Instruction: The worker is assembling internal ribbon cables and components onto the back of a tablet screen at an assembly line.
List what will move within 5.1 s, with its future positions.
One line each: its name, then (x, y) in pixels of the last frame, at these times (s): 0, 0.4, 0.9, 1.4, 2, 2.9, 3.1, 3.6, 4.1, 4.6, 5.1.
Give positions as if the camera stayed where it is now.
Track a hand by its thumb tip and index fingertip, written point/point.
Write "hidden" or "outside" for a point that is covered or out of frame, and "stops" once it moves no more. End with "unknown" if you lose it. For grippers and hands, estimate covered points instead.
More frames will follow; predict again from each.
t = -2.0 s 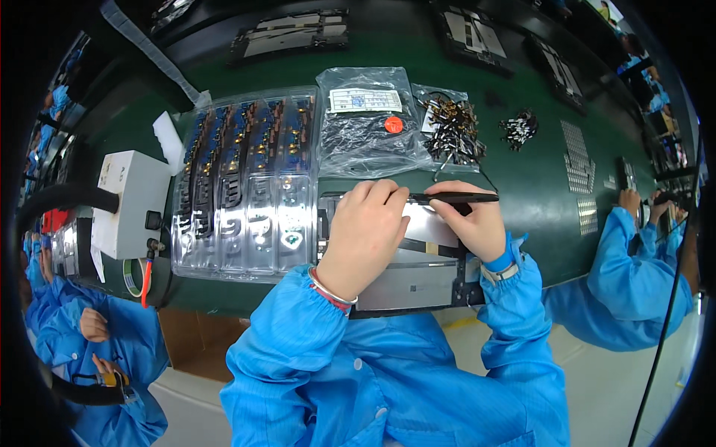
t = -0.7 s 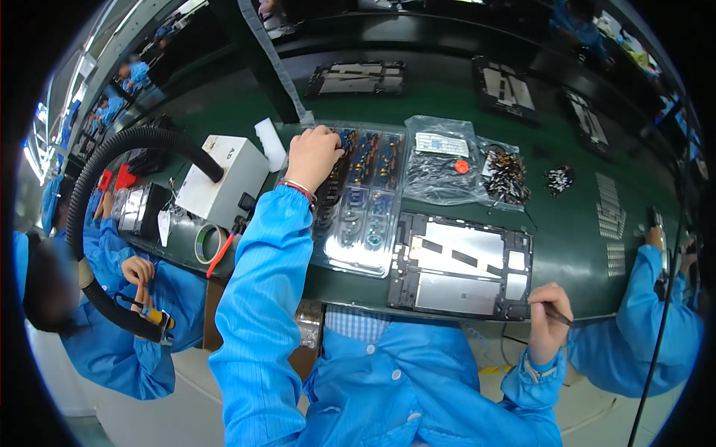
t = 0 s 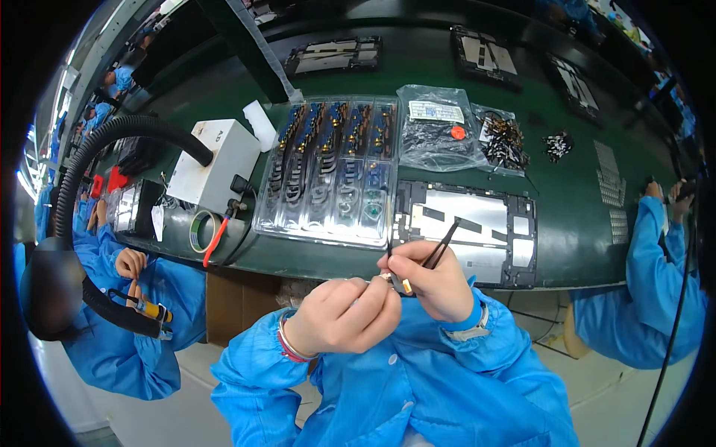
black tweezers: (441, 246) (439, 277) (415, 315) (422, 307) (445, 288) (477, 293) (558, 271) (478, 230) (535, 221) (548, 221) (522, 228)
black ribbon cable with small circuit board: (396, 274) (398, 252) (392, 251) (369, 278) (403, 266) (427, 269) (512, 253) (476, 197) (504, 196) (502, 201) (499, 200)
left hand: (379, 290)/(386, 289) (387, 263)/(390, 245) (368, 286)/(375, 267) (250, 302)/(247, 302) (384, 270)/(392, 242) (358, 224)/(357, 213) (335, 185)/(336, 179) (420, 198)/(437, 175) (447, 216)/(481, 177) (449, 224)/(470, 199) (442, 224)/(467, 204)
right hand: (389, 259)/(380, 253) (399, 273)/(395, 255) (394, 294)/(383, 271) (392, 308)/(379, 289) (401, 287)/(399, 257) (428, 274)/(430, 264) (513, 242)/(514, 237) (486, 214)/(478, 197) (521, 204)/(519, 191) (531, 217)/(534, 206) (522, 216)/(525, 201)

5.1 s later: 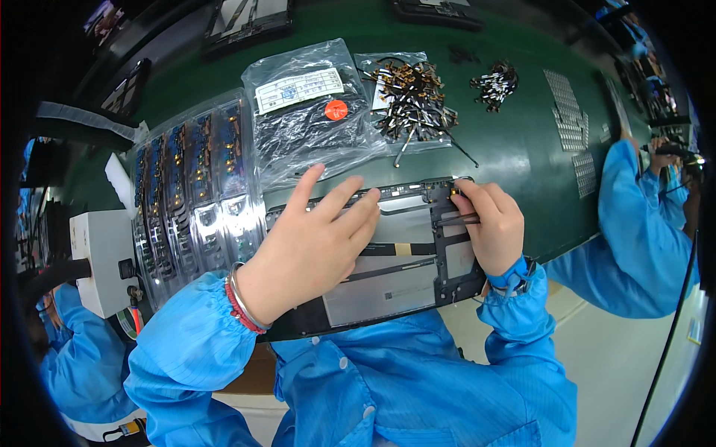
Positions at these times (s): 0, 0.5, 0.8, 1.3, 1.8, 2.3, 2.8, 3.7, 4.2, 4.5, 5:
tablet screen assembly: (375, 255) (375, 255) (375, 255) (368, 252) (368, 251) (378, 277) (371, 266) (417, 269) (381, 237) (374, 223) (390, 237)
black tweezers: (459, 220) (479, 230) (476, 258) (388, 227) (401, 215) (405, 225) (402, 219) (403, 209) (404, 203) (381, 210) (453, 95)
black ribbon cable with small circuit board: (420, 192) (435, 195) (425, 191) hidden hidden hidden hidden hidden hidden hidden hidden
black foam pad: hidden hidden hidden hidden hidden (234, 381) (234, 381) (234, 381) (234, 381) (234, 381) (334, 379)
left hand: (344, 249)/(372, 214) (389, 242)/(389, 228) (416, 244)/(422, 207) (382, 338)/(402, 316) (381, 321)/(399, 299) (386, 324)/(402, 306) (396, 312)/(401, 290) (421, 326)/(456, 307) (430, 293)/(428, 269) (380, 321)/(389, 298) (341, 345)/(323, 335)
right hand: (458, 200)/(459, 182) (475, 204)/(483, 179) (481, 215)/(485, 191) (404, 214)/(376, 178) (416, 208)/(390, 177) (416, 222)/(396, 211) (411, 222)/(387, 198) (513, 170)/(519, 117) (436, 198)/(402, 159) (405, 209)/(384, 168) (487, 250)/(492, 214)

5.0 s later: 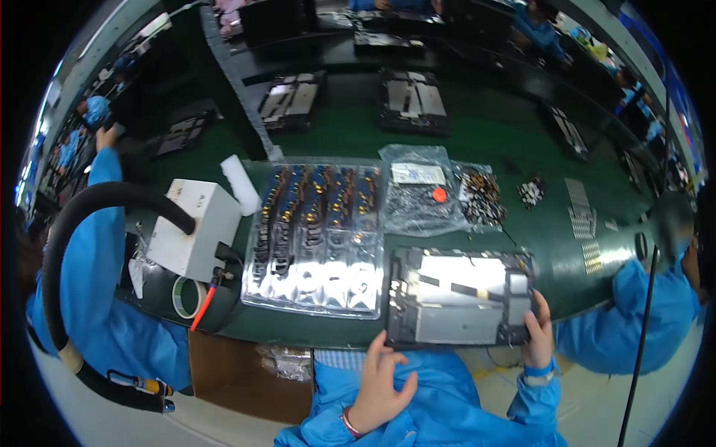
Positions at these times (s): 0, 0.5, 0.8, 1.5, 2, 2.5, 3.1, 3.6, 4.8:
tablet screen assembly: (461, 297) (512, 127) (502, 131) (471, 117) stops
tablet screen assembly: (291, 98) (291, 98) (285, 93) (304, 82) (490, 233) (478, 295) (454, 298) stops
black tweezers: (516, 202) (546, 153) (557, 132) (554, 216) (578, 278) (563, 297) (494, 230) (482, 230) (228, 357)
left hand: (411, 371)/(401, 359) (332, 136)/(337, 139) (295, 112)/(292, 121) (295, 92)/(297, 95) (416, 250)/(424, 242) (432, 361)/(452, 340) (445, 272)/(430, 247) (446, 268)/(432, 245) (207, 375)/(208, 353)
right hand: (528, 314)/(533, 290) (564, 145)/(562, 141) (546, 130)/(546, 129) (527, 212)/(516, 206) (588, 256)/(561, 255) (541, 302)/(535, 289) (470, 239)/(466, 233) (460, 232)/(460, 220) (205, 367)/(203, 366)

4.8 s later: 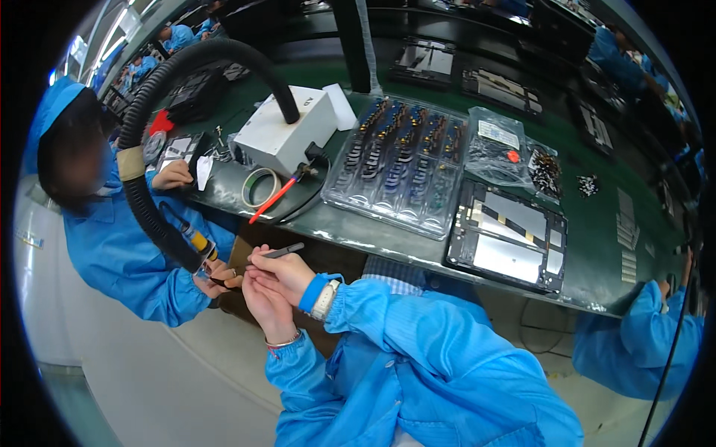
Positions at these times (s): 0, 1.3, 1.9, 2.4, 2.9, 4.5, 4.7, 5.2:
black tweezers: (280, 251) (547, 243) (548, 212) (553, 218) (591, 253) (507, 264) (509, 280) (465, 296)
black ribbon cable with small circuit board: hidden hidden hidden hidden hidden (480, 248) (490, 230) (474, 240)
left hand: (249, 268)/(258, 247) (381, 247)/(397, 231) (510, 220)/(519, 195) (509, 222)/(513, 184) (453, 232)/(460, 192) (471, 278)/(486, 264) (474, 251)/(488, 233) (453, 260)/(468, 245)
right hand: (253, 255)/(249, 257) (510, 243)/(508, 230) (531, 209)/(530, 202) (533, 214)/(532, 205) (578, 249)/(574, 250) (474, 254)/(466, 247) (481, 261)/(481, 246) (465, 268)/(468, 254)

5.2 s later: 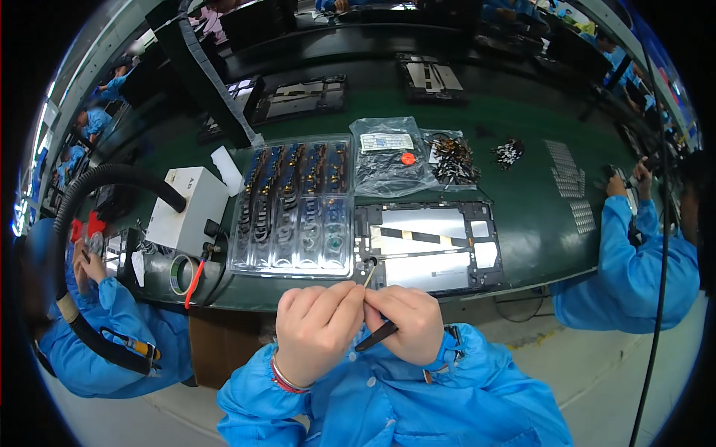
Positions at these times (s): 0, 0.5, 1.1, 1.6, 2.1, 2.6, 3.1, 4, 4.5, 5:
black tweezers: (378, 335) (403, 321) (406, 311) (431, 295) (407, 322) (414, 318) (484, 305) (491, 222) (520, 236) (534, 238)
black ribbon cable with small circuit board: (368, 277) (362, 292) (365, 291) (377, 281) (365, 268) (367, 274) (428, 280) (466, 207) (489, 228) (501, 229)
left hand: (350, 305)/(357, 288) (217, 334)/(216, 332) (335, 284)/(329, 262) (364, 281)/(367, 259) (357, 279)/(352, 266) (349, 269)/(350, 254) (330, 161)/(327, 158) (395, 182)/(403, 174) (345, 165)/(347, 164) (310, 158)/(315, 154)
right hand: (371, 306)/(366, 293) (376, 311)/(367, 298) (375, 317)/(364, 307) (376, 290)/(374, 268) (364, 297)/(365, 277) (372, 296)/(371, 275) (441, 287)/(444, 275) (465, 210)/(462, 198) (493, 216)/(490, 203) (508, 218)/(507, 205)

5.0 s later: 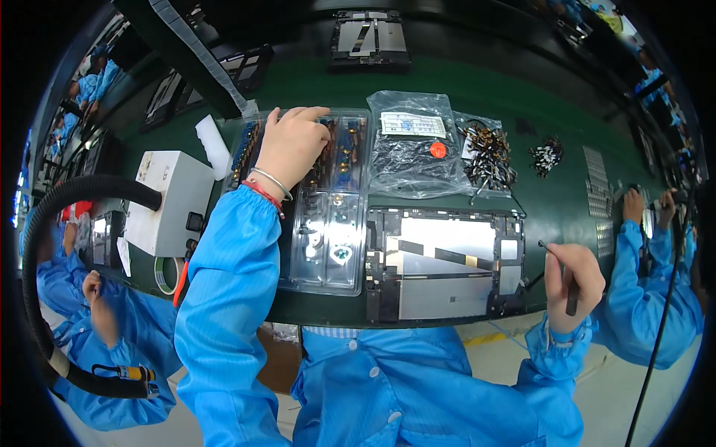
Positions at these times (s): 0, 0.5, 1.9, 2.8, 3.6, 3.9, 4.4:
tablet screen assembly: (444, 265) (444, 265) (444, 265) (444, 265) (444, 265) (441, 266) (444, 289)
black tweezers: (571, 293) (505, 241) (525, 242) (509, 252) (480, 251) (463, 252) (461, 265)
black ribbon cable with small circuit board: (539, 272) (496, 227) (490, 234) (488, 225) (464, 225) (457, 225) hidden
left hand: (316, 135)/(322, 130) (422, 201)/(431, 171) (438, 239)/(464, 206) (438, 254)/(438, 248) (427, 375)/(444, 373) (412, 345)/(433, 329) (447, 331)/(455, 313)
right hand: (548, 258)/(554, 248) (509, 223)/(503, 207) (521, 236)/(523, 223) (514, 236)/(516, 221) (495, 238)/(474, 212) (480, 239)/(456, 213) (475, 263)/(459, 236)

